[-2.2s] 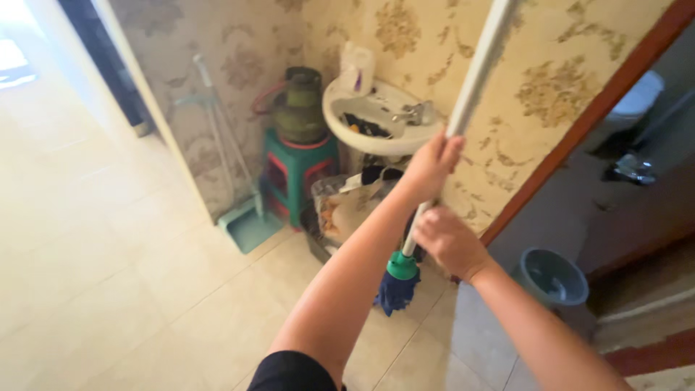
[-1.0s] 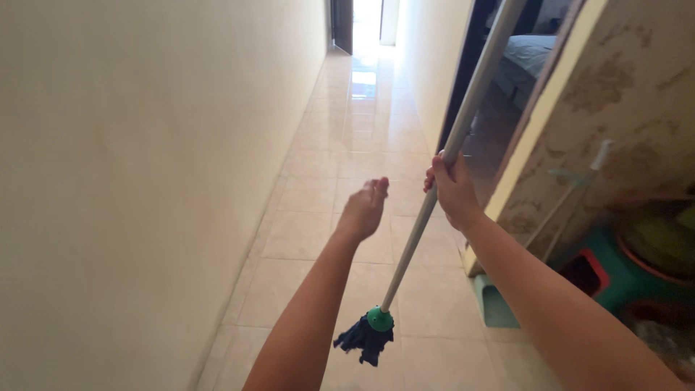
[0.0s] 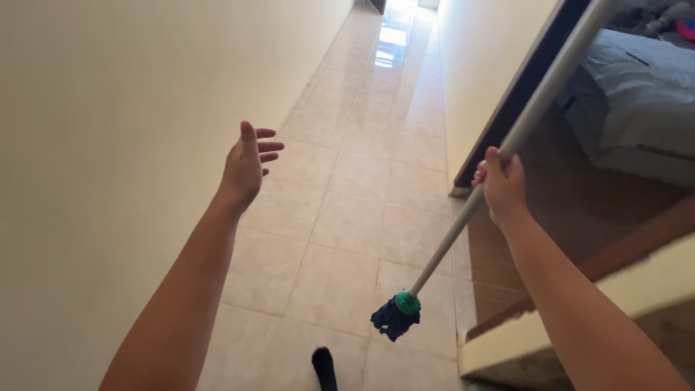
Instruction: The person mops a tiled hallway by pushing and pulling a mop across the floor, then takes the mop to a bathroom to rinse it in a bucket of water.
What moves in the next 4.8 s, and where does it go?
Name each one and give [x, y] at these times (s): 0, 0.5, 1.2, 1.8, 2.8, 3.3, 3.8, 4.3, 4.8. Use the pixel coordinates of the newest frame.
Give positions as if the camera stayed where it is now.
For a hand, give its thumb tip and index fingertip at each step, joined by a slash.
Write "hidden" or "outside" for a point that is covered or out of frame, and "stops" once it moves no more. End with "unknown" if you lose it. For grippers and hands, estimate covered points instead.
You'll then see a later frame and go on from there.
mop with grey handle and blue head: [494, 168] [485, 117] [442, 45] [463, 30] outside outside outside outside outside
left hand: [242, 123]/[273, 134] [312, 72]/[328, 86] [325, 16]/[335, 33] outside/[362, 9] outside outside outside outside outside
right hand: [490, 147]/[489, 158] [489, 93]/[486, 107] [437, 35]/[437, 45] [456, 23]/[455, 33] outside outside outside outside outside

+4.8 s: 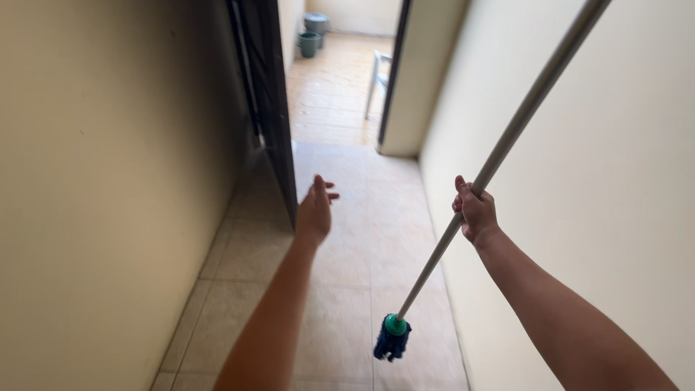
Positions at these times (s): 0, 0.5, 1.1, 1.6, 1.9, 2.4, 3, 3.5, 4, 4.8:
mop with grey handle and blue head: [478, 190] [398, 102] [328, 124] [310, 117] [318, 124] [313, 119] [331, 133] [354, 133] [330, 109] [376, 165]
left hand: [319, 177]/[333, 186] [316, 103]/[329, 119] [327, 91]/[337, 107] [308, 58]/[318, 74] [343, 102]/[341, 107] [321, 74]/[324, 83] [319, 87]/[321, 99] [329, 82]/[329, 81] [342, 33]/[337, 44] [348, 116]/[346, 124]
right hand: [458, 177]/[462, 192] [382, 93]/[387, 107] [314, 150]/[314, 148] [296, 130]/[287, 133] [309, 137]/[302, 136] [302, 141]/[302, 144] [327, 158]/[328, 157] [347, 156]/[349, 157] [315, 134]/[317, 140] [374, 191]/[377, 193]

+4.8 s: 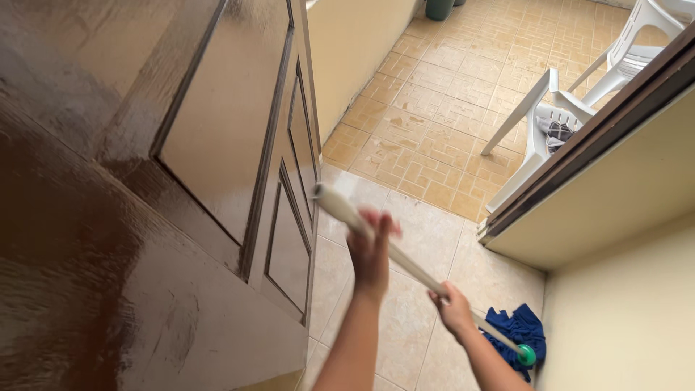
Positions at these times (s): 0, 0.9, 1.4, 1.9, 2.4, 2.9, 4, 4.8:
mop with grey handle and blue head: [437, 290] [367, 263] [407, 261] [368, 245] [419, 307] [350, 273] [300, 341] [318, 318]
left hand: [386, 216]/[381, 224] [356, 175]/[350, 200] [414, 197]/[404, 216] [393, 176]/[377, 202] [430, 254]/[415, 267] [397, 220]/[375, 242] [327, 314]/[303, 337] [326, 283]/[303, 304]
right hand: [430, 295]/[435, 298] [358, 266]/[368, 276] [398, 268]/[398, 270] [355, 248]/[363, 262] [414, 302]/[413, 311] [332, 266]/[330, 267] [290, 331]/[301, 346] [322, 307]/[322, 316]

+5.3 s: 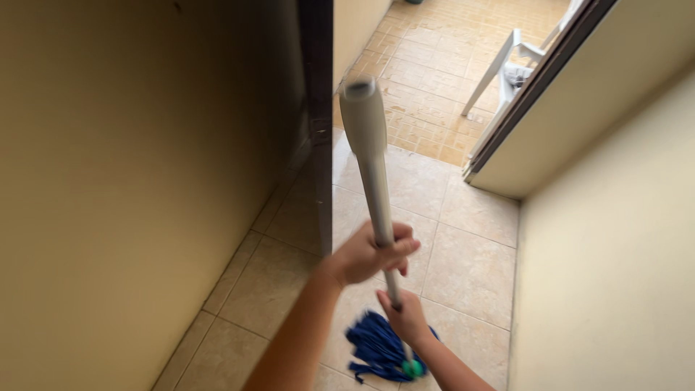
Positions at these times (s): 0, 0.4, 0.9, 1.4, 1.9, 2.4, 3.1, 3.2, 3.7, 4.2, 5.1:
mop with grey handle and blue head: [393, 293] [365, 317] [250, 232] [283, 230] [393, 186] [329, 170] [203, 226] [215, 221] [182, 232] [264, 254] [214, 223]
left hand: [419, 241]/[399, 261] [354, 277]/[340, 292] [229, 185]/[212, 209] [245, 199]/[239, 222] [393, 187]/[389, 200] [318, 148]/[318, 164] [163, 184]/[158, 205] [178, 182]/[173, 201] [132, 206]/[112, 226] [222, 224]/[212, 234] [225, 190]/[212, 201]
right hand: [380, 293]/[388, 308] [363, 317]/[369, 321] [257, 237]/[262, 241] [292, 230]/[299, 235] [401, 185]/[397, 178] [332, 181]/[337, 182] [220, 245]/[235, 247] [234, 235]/[244, 238] [207, 245]/[211, 248] [281, 272]/[281, 267] [209, 223]/[213, 220]

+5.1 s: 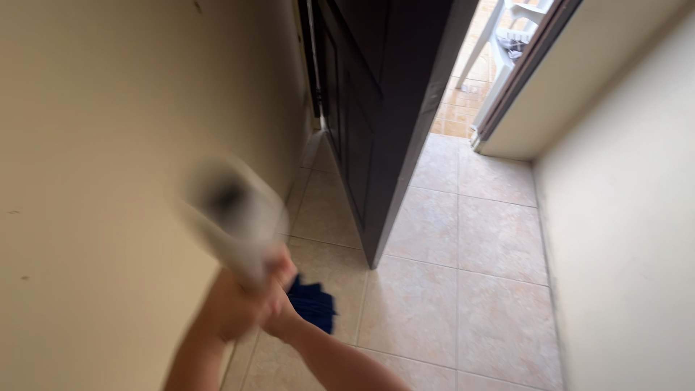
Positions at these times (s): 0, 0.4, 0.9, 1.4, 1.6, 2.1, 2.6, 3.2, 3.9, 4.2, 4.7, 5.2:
mop with grey handle and blue head: [266, 299] [295, 328] [458, 363] [300, 375] outside outside outside outside outside outside outside outside
left hand: [294, 271]/[283, 290] [280, 304]/[263, 324] [450, 332]/[446, 348] [338, 362]/outside outside outside outside outside outside outside outside outside
right hand: [247, 290]/[249, 284] [288, 336]/[293, 332] [442, 360]/[451, 357] [273, 363]/[272, 346] outside outside outside outside outside outside/[272, 368] outside outside

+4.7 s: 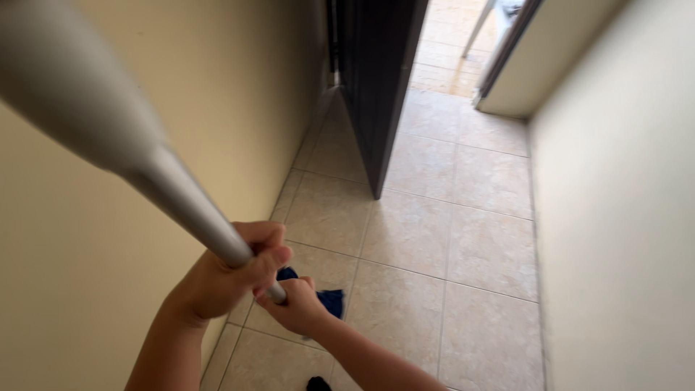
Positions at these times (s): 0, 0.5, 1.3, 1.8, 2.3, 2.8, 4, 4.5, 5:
mop with grey handle and blue head: [276, 292] [458, 381] [265, 317] [337, 387] outside [224, 384] outside outside outside
left hand: [291, 257]/[261, 273] [439, 337]/[429, 352] [286, 320]/[265, 337] [314, 361]/[292, 376] [301, 374]/[288, 390] outside outside outside outside
right hand: [260, 299]/[271, 302] [442, 372]/[447, 372] [234, 323]/[238, 318] [339, 379]/outside [331, 389]/[337, 370] [203, 371]/[207, 363] outside outside outside

